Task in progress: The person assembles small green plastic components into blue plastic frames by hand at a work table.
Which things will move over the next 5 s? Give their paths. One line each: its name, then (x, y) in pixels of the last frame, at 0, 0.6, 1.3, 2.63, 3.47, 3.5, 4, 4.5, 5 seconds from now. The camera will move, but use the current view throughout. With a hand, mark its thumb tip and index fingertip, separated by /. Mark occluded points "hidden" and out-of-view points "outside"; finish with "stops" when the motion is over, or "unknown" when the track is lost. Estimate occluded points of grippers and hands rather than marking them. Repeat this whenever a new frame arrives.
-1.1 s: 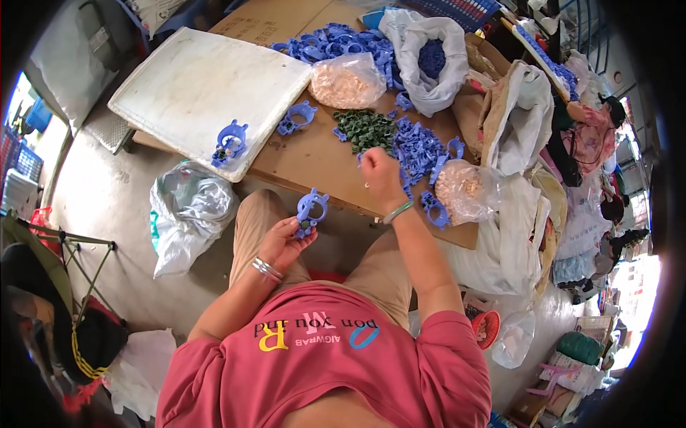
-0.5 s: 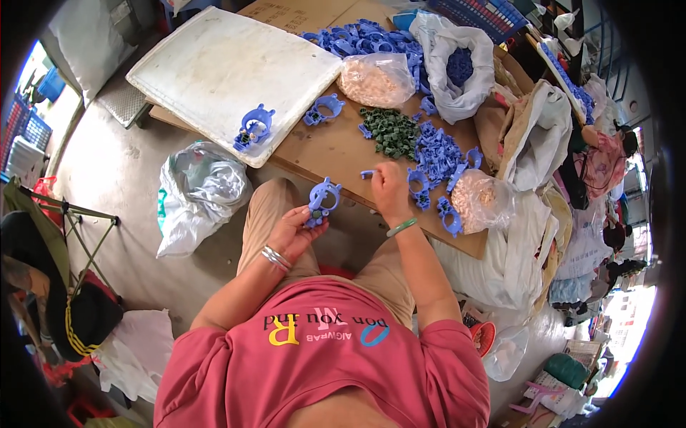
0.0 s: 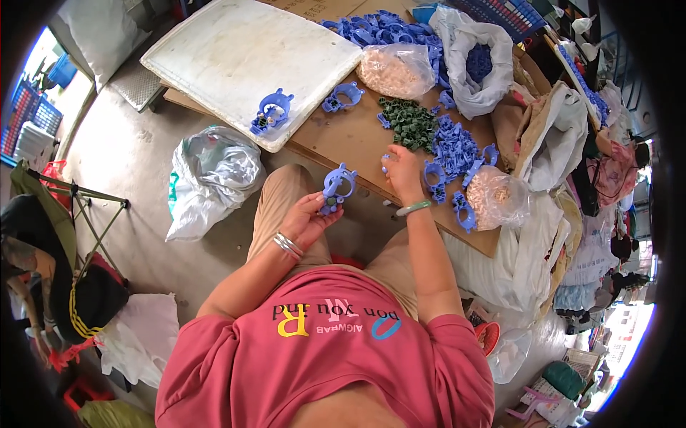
blue plastic ring frame: (338, 187) (346, 184) (348, 182) (351, 185) (350, 182) (350, 182) (355, 188) (356, 190) (353, 195)
small blue plastic clip piece: (386, 162) (360, 197) (357, 197) (354, 197) (354, 194) (354, 194) (359, 199) stops
left hand: (320, 197)/(326, 193) (329, 197)/(334, 191) (329, 197)/(332, 190) (329, 200)/(332, 191) (332, 197)/(334, 187) (331, 197)/(334, 187) (333, 201)/(336, 193) (333, 201)/(337, 194) (338, 204)/(348, 198)
right hand: (383, 158)/(384, 150) (366, 197)/(361, 188) (365, 197)/(363, 186) (359, 203)/(355, 198) (359, 201)/(355, 197) (360, 201)/(356, 197) (359, 208)/(361, 186) (359, 212)/(362, 189) (358, 213)/(361, 187)

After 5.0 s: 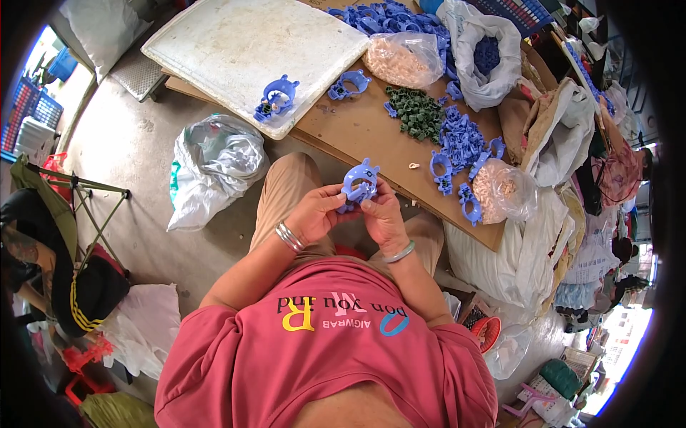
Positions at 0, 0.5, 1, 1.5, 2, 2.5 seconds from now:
right hand: (364, 203)/(368, 176) (367, 202)/(367, 177) (362, 196)/(372, 184) (360, 200)/(367, 202) (360, 202)/(365, 207) (369, 194)/(364, 200)

